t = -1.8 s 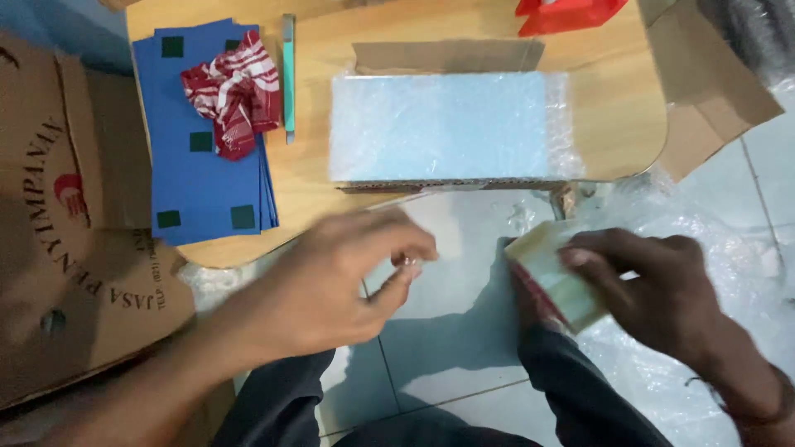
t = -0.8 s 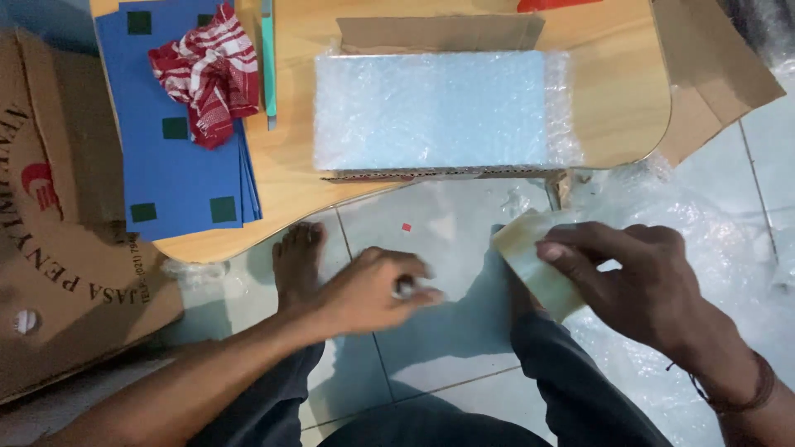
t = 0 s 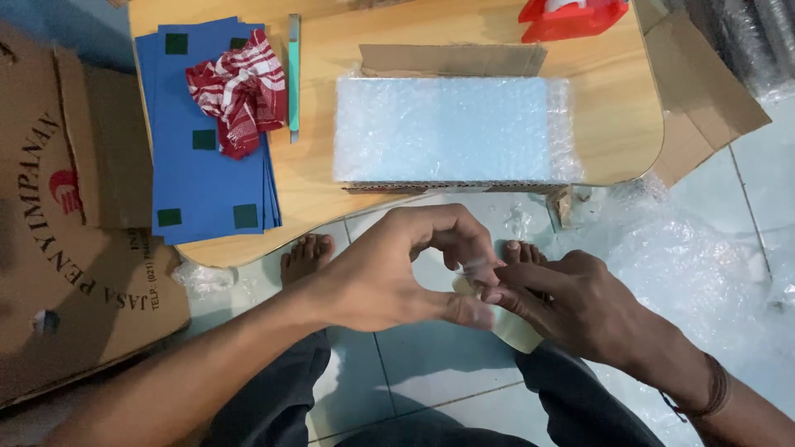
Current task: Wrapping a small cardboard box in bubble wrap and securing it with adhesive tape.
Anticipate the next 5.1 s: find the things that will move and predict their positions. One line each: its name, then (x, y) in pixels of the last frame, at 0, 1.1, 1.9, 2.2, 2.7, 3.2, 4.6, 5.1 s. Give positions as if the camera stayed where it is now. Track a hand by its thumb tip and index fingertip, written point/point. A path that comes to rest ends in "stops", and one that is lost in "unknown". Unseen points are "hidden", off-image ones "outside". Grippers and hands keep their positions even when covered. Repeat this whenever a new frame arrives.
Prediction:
roll of clear packing tape: (507, 318) (501, 306) (495, 380) (456, 375) (474, 352) (482, 295) (522, 326) (498, 261)
left hand: (484, 326)/(489, 272) (406, 243)/(449, 250) (442, 330)/(464, 325) (442, 308)/(435, 303) (455, 243)/(451, 245) (488, 128)/(477, 125) (660, 239)/(677, 236) (583, 90)/(588, 78)
right hand: (494, 302)/(495, 285) (494, 303)/(495, 301) (477, 361)/(472, 366) (444, 341)/(438, 334) (486, 296)/(474, 315) (507, 174)/(477, 249) (537, 270)/(534, 185) (469, 265)/(469, 201)

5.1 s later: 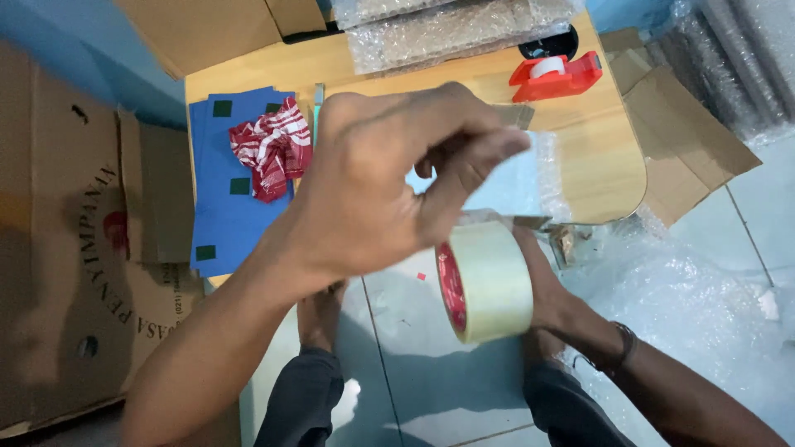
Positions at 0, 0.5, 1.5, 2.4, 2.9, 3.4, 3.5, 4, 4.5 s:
roll of clear packing tape: (484, 282) (464, 229) (446, 194) (468, 222) (464, 231) (462, 233) (463, 235) (470, 261) (496, 228)
bubble-wrapped box in cardboard sleeve: (497, 180) (459, 134) (441, 130) (448, 178) (446, 178) (438, 180) (438, 181) (431, 199) (426, 198)
left hand: (512, 150)/(514, 143) (437, 66)/(427, 83) (415, 44)/(416, 49) (423, 108)/(416, 127) (426, 139)/(399, 152) (417, 141)/(422, 159) (430, 149)/(429, 161) (429, 219)/(409, 159) (410, 288)/(397, 161)
right hand: (460, 285)/(459, 231) (450, 229)/(444, 189) (438, 182)/(419, 156) (458, 239)/(451, 179) (464, 226)/(436, 194) (479, 218)/(436, 197) (474, 216)/(434, 206) (480, 235)/(458, 248) (477, 238)/(460, 203)

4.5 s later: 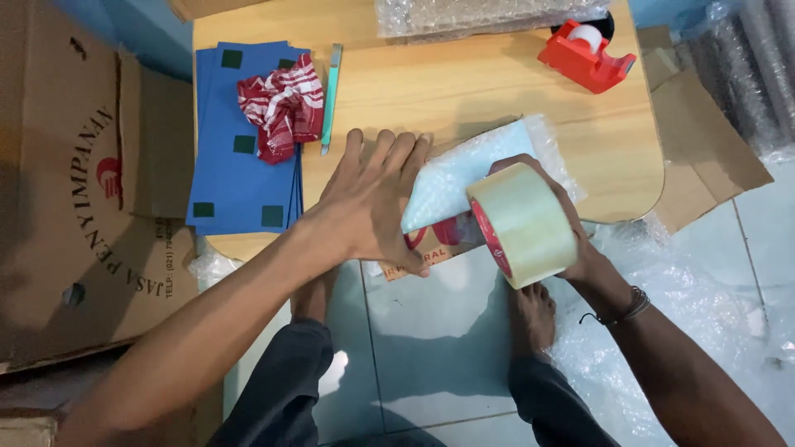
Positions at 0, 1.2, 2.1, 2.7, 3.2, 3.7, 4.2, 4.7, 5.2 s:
roll of clear packing tape: (522, 225) (531, 203) (486, 263) (489, 270) (492, 270) (489, 274) (481, 268) (518, 285) (490, 302)
bubble-wrapped box in cardboard sleeve: (462, 186) (456, 160) (467, 169) (474, 175) stops
left hand: (421, 277)/(422, 142) (426, 235)/(425, 119) (432, 238)/(434, 123) (434, 242)/(441, 149) (458, 249)/(455, 144) (455, 210)/(467, 140) (449, 207)/(472, 137) (435, 202)/(472, 135) (436, 202)/(472, 166)
right hand: (500, 233)/(486, 194) (500, 224)/(514, 255) (488, 248)/(476, 262) (488, 252)/(475, 262) (482, 258)/(469, 265) (498, 262)/(484, 267) (490, 262)/(479, 269) (508, 281)/(504, 290) (484, 300)/(488, 305)

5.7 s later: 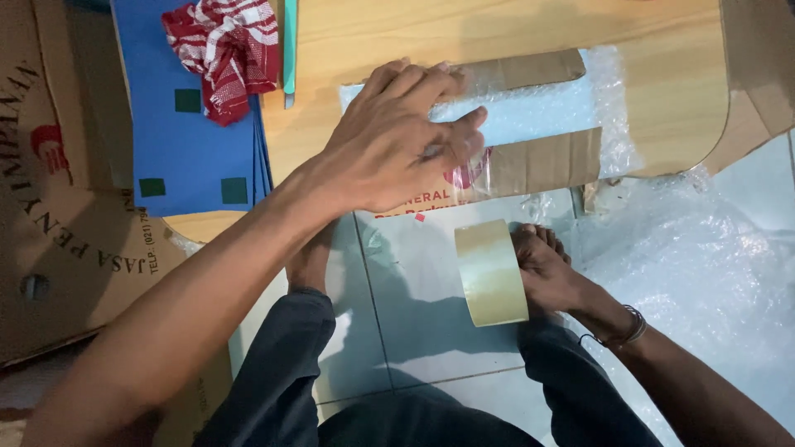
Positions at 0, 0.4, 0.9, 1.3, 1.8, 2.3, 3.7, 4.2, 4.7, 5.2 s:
roll of clear packing tape: (491, 273) (486, 266) (485, 261) (484, 252) (479, 269) (483, 268) (497, 213) (511, 209) (514, 216) (525, 215)
bubble-wrapped box in cardboard sleeve: (487, 127) (489, 127) (490, 130) (491, 131) (502, 171) (520, 193) (567, 123) (553, 116) stops
left hand: (476, 146)/(459, 145) (459, 153)/(474, 124) (458, 174)/(473, 113) (399, 213)/(475, 107) (402, 239)/(498, 134) (415, 257)/(512, 153) (420, 172)/(528, 88) (426, 145)/(495, 93) (456, 146)/(520, 92) (459, 126)/(498, 83)
right hand: (494, 269)/(503, 271) (492, 266)/(513, 281) (491, 258)/(488, 269) (490, 248)/(473, 249) (504, 245)/(497, 228) (513, 241)/(499, 234) (487, 220)/(477, 203) (515, 224)/(494, 217) (509, 226)/(493, 246) (511, 250)/(503, 225)

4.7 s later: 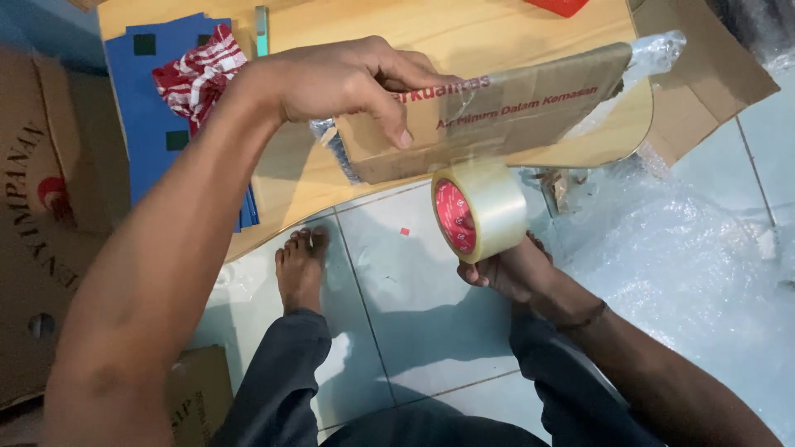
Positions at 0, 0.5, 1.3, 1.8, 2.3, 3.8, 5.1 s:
roll of clear packing tape: (478, 209) (489, 207) (488, 198) (473, 217) (475, 235) (472, 230) (496, 214)
bubble-wrapped box in cardboard sleeve: (487, 112) (482, 108) (482, 100) (472, 114) (465, 140) (459, 138) (485, 141)
left hand: (403, 145)/(455, 94) (403, 127)/(434, 88) (428, 119)/(407, 71) (419, 114)/(410, 61) (427, 129)/(418, 91) (463, 239)/(497, 151) (403, 173)/(494, 126)
right hand: (475, 219)/(463, 239) (481, 242)/(471, 219) (493, 230)/(472, 242) (487, 237)/(481, 243) (480, 257)/(476, 256) (480, 249)/(487, 233) (524, 259)/(497, 264)

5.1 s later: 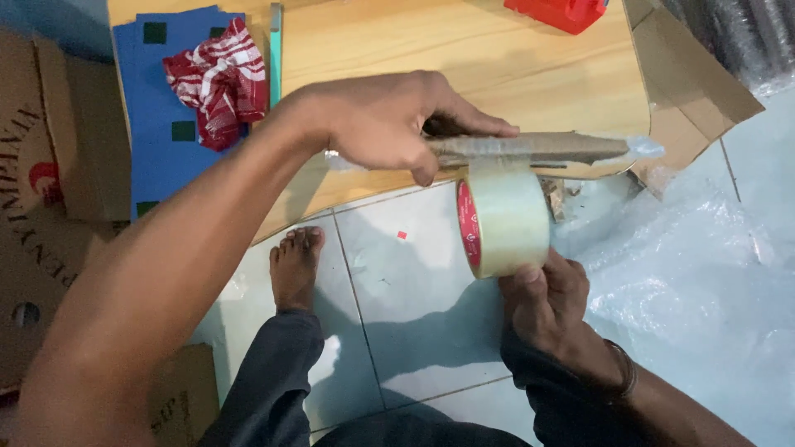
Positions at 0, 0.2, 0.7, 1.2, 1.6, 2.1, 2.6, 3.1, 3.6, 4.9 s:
roll of clear packing tape: (503, 222) (490, 225) (483, 207) (503, 205) (499, 212) (500, 207) (495, 212) (493, 212) (477, 232) (459, 248)
bubble-wrapped box in cardboard sleeve: (497, 150) (494, 144) (500, 130) (499, 127) (503, 137) (527, 134) (517, 128) (515, 128) (504, 126) (485, 153)
left hand: (414, 178)/(506, 136) (423, 165)/(512, 124) (433, 155)/(489, 113) (443, 141)/(483, 100) (453, 159)/(465, 101) (514, 131)/(466, 111) (515, 123)/(471, 103) (514, 124)/(475, 95) (506, 130)/(467, 88) (501, 141)/(456, 102)
right hand: (530, 268)/(502, 272) (531, 256)/(502, 280) (513, 220)/(487, 256) (506, 261)/(491, 227) (505, 257)/(493, 229) (503, 248)/(496, 243) (504, 245)/(496, 239) (499, 239)/(489, 226) (491, 233)/(477, 237) (475, 212)/(476, 268)

